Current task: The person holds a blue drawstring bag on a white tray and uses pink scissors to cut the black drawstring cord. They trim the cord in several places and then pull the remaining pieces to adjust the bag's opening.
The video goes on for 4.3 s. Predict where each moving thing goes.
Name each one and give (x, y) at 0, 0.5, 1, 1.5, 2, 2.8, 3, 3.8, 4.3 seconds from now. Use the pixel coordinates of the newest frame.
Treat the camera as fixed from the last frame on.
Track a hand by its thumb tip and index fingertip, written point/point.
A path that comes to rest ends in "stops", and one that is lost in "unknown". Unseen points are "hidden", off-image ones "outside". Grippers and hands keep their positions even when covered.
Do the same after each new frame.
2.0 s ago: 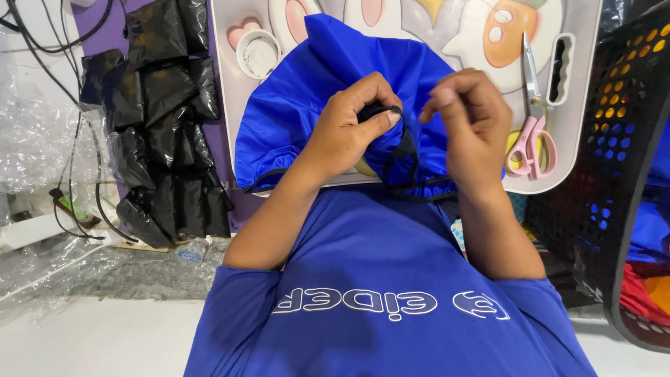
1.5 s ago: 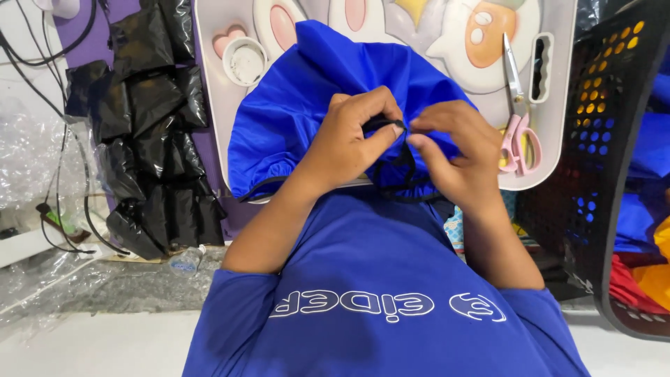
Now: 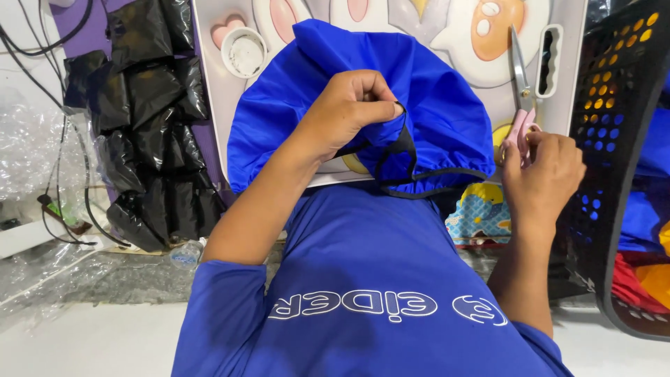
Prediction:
blue fabric bag with black trim: (364, 107) (362, 107) (349, 105) (335, 110) (328, 113) stops
pink-handled scissors: (526, 103) (525, 106) (515, 126) (418, 164) (387, 165) (382, 164) (382, 165) (375, 165) (386, 150)
left hand: (397, 111)/(394, 109) (394, 110)/(394, 108) (387, 111)/(386, 113) (383, 114)/(376, 117) (384, 108)/(375, 115) (383, 104)/(376, 111) (383, 105)/(374, 112) (381, 106)/(376, 112) (383, 104)/(381, 108)
right hand: (510, 145)/(529, 139) (513, 154)/(530, 137) (483, 195)/(495, 170) (440, 236)/(439, 192) (413, 232)/(416, 193) (409, 227)/(411, 188) (409, 227)/(411, 188) (412, 230)/(409, 185) (408, 209)/(417, 181)

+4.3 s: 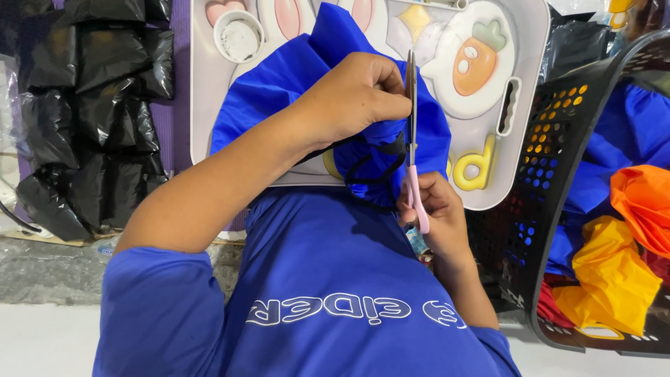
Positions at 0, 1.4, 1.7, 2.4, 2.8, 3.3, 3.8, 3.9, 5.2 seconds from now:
pink-handled scissors: (411, 150) (415, 150) (427, 159) (423, 154) (441, 152) (431, 152) (442, 145) (448, 146) (418, 162)
left hand: (407, 107)/(402, 111) (402, 105)/(399, 108) (397, 110)/(398, 113) (391, 112)/(398, 112) (389, 110)/(394, 111) (389, 117)/(402, 113) (388, 116)/(390, 115) (388, 116)/(391, 115) (393, 95)/(394, 100)
right hand: (402, 213)/(409, 188) (409, 218)/(415, 189) (429, 230)/(419, 189) (409, 222)/(424, 192) (426, 224)/(433, 184) (416, 219)/(437, 180) (423, 210)/(441, 180) (424, 217)/(444, 182) (422, 229)/(415, 196)

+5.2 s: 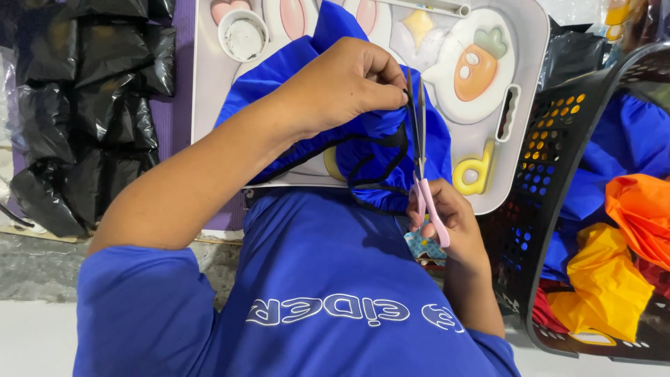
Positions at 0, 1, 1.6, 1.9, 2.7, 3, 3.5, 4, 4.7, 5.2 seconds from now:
pink-handled scissors: (420, 165) (439, 155) (422, 155) (427, 155) (437, 151) (452, 145) (467, 131) (455, 129) (427, 164) (425, 163)
left hand: (400, 98)/(400, 103) (397, 89)/(397, 94) (398, 96)/(399, 103) (396, 100)/(402, 100) (397, 101)/(402, 101) (396, 99)/(406, 93) (397, 101)/(412, 92) (401, 95)/(404, 95) (393, 106)/(384, 110) (393, 106)/(382, 111)
right hand: (423, 232)/(416, 200) (426, 223)/(430, 185) (407, 223)/(420, 191) (406, 217)/(426, 185) (411, 216)/(432, 183) (420, 210)/(444, 177) (430, 195)/(452, 165) (426, 201)/(441, 167) (431, 233)/(430, 198) (426, 230)/(428, 200)

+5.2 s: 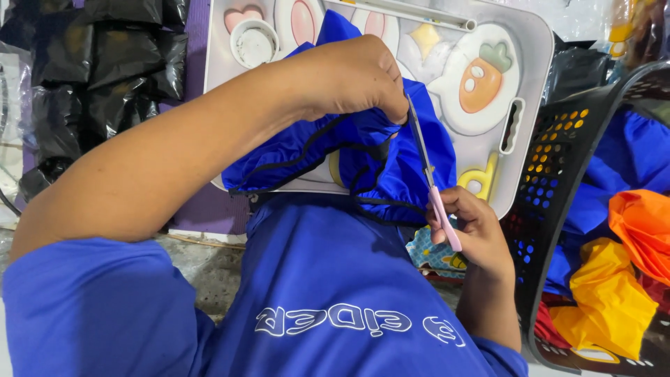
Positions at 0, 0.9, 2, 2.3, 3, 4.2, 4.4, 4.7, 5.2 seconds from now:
pink-handled scissors: (429, 173) (441, 171) (437, 173) (427, 172) (425, 173) (421, 169) (421, 170) (437, 158) (452, 151)
left hand: (401, 116)/(390, 121) (396, 114)/(390, 121) (392, 116)/(385, 121) (391, 122)/(380, 124) (386, 125)/(377, 125) (389, 128)/(383, 130) (388, 129)/(383, 129) (388, 122)/(383, 124) (392, 89)/(401, 86)
right hand: (429, 239)/(431, 209) (439, 237)/(437, 206) (439, 241)/(435, 206) (429, 238)/(429, 206) (424, 235)/(431, 208) (420, 233)/(424, 203) (418, 233)/(426, 205) (428, 219)/(436, 198) (439, 215)/(442, 183)

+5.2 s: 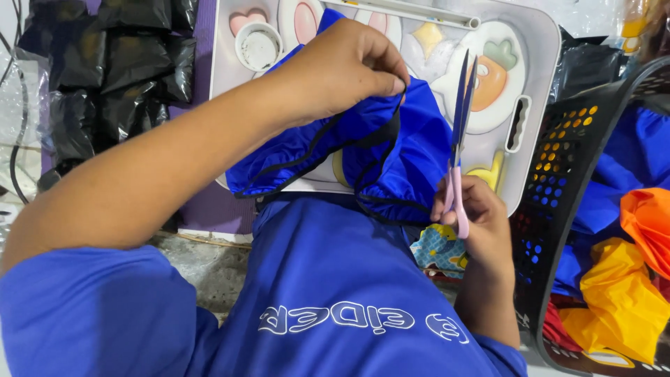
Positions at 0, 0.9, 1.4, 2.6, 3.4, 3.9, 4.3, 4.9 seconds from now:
blue fabric bag with black trim: (358, 126) (388, 133) (405, 130) (385, 123) (379, 116) stops
pink-handled scissors: (455, 152) (494, 139) (499, 146) (523, 97) (504, 86) (495, 109) (525, 103) (521, 83)
left hand: (394, 90)/(402, 87) (405, 82)/(426, 72) (413, 92)/(434, 75) (438, 123)/(444, 118) (433, 121)/(438, 115) (424, 112)/(436, 110) (432, 117)/(442, 114) (434, 119)/(438, 114)
right hand: (443, 215)/(445, 184) (489, 181)/(499, 173) (495, 185)/(506, 183) (442, 131)/(476, 114) (446, 121)/(464, 105) (437, 156)/(462, 137) (447, 134)/(485, 125) (456, 116)/(480, 105)

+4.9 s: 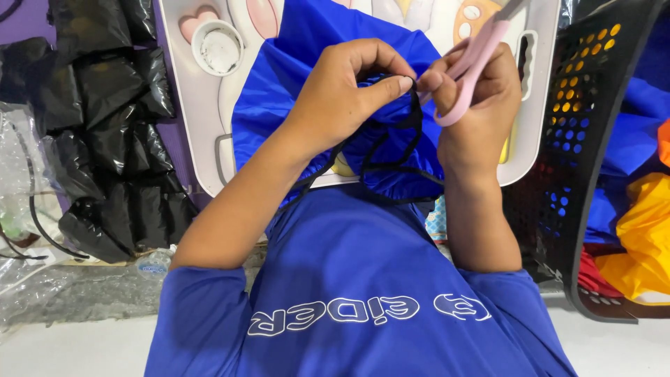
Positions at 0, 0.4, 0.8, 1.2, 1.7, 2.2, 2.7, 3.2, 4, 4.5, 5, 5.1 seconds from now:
blue fabric bag with black trim: (340, 103) (347, 111) (344, 112) (343, 110) (339, 112) (337, 112) (334, 112) (332, 112) (348, 124) (335, 118) (351, 106) (362, 101)
pink-handled scissors: (500, 19) (486, 77) (426, 127) (420, 122) (417, 118) (414, 120) (414, 117) (414, 122) (509, 101) (500, 111) (510, 121) (510, 121)
left hand: (404, 87)/(408, 81) (394, 71)/(393, 64) (397, 64)/(388, 50) (395, 62)/(384, 53) (390, 64)/(379, 54) (388, 63)/(376, 55) (387, 64)/(374, 55) (385, 70)/(376, 59) (373, 27)/(378, 20) (357, 32)/(379, 10) (410, 91)/(451, 72) (417, 91)/(454, 71)
right hand: (429, 78)/(457, 57) (437, 141)/(466, 121) (430, 202)/(424, 164) (419, 194)/(423, 166) (415, 186)/(423, 162) (414, 192)/(421, 164) (413, 188)/(420, 162) (414, 194)/(421, 165) (510, 145)/(523, 148) (506, 155)/(518, 147) (439, 115)/(489, 71) (432, 92)/(463, 70)

